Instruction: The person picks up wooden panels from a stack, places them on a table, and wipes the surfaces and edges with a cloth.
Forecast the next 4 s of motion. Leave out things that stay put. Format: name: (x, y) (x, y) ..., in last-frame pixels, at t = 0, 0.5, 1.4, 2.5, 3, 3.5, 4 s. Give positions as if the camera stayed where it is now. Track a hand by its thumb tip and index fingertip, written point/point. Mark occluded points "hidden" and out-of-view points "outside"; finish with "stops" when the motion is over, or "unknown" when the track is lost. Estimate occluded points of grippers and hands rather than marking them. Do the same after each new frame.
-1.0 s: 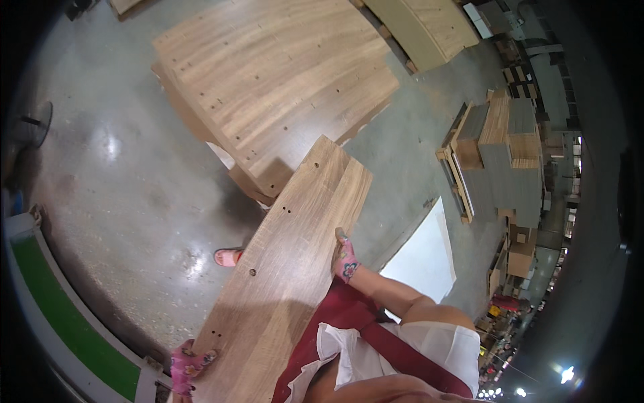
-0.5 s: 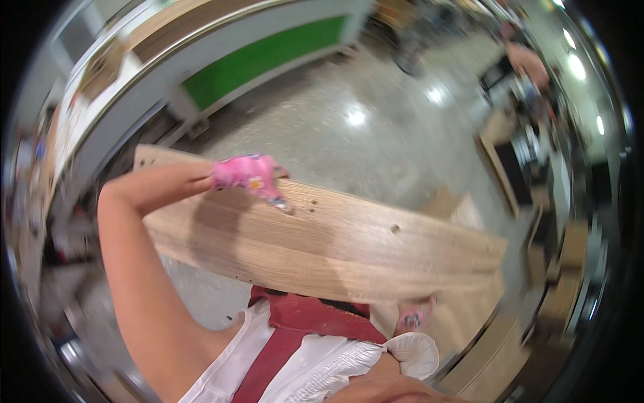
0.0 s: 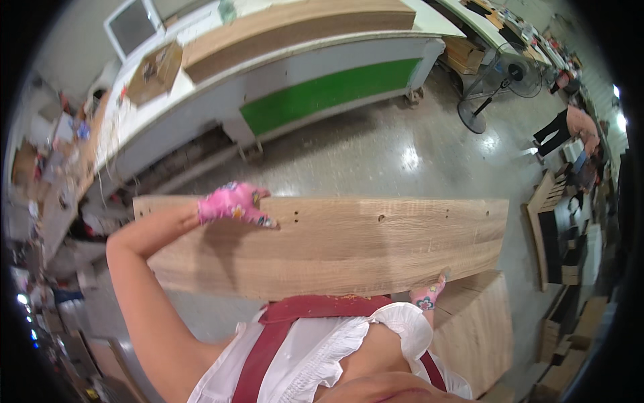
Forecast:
long wooden panels with drilled holes: (322, 245) (299, 147) (319, 30) (298, 33) (296, 27) (303, 29) (308, 24)
left hand: (270, 225)/(265, 196) (234, 137)/(225, 127) (240, 29)/(231, 28) (165, 79)/(160, 79) (168, 72)/(164, 81) (169, 63)/(168, 68) (273, 18)/(274, 20)
right hand: (445, 270)/(432, 258) (411, 147)/(397, 145) (386, 38)/(377, 44) (377, 18)/(376, 26) (373, 9)/(368, 18) (366, 18)/(364, 26) (322, 31)/(322, 38)

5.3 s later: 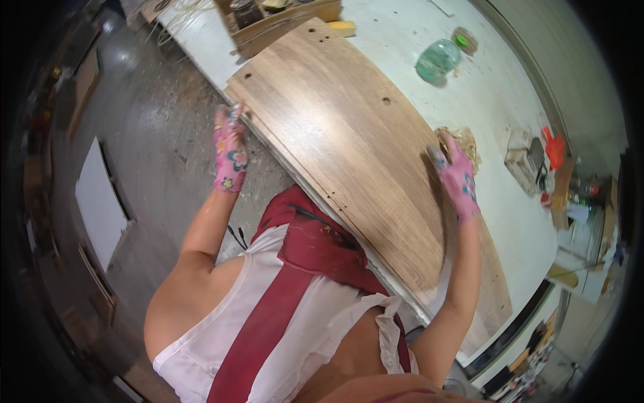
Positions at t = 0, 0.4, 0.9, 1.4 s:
long wooden panels with drilled holes: (384, 191) (373, 179) (375, 173) (373, 174)
left hand: (243, 104)/(232, 96) (261, 98)/(276, 98) (276, 101)/(268, 96) (275, 99)/(267, 92)
right hand: (435, 152)/(446, 137) (415, 105)/(413, 121) (413, 113)/(418, 123) (415, 118)/(418, 120)

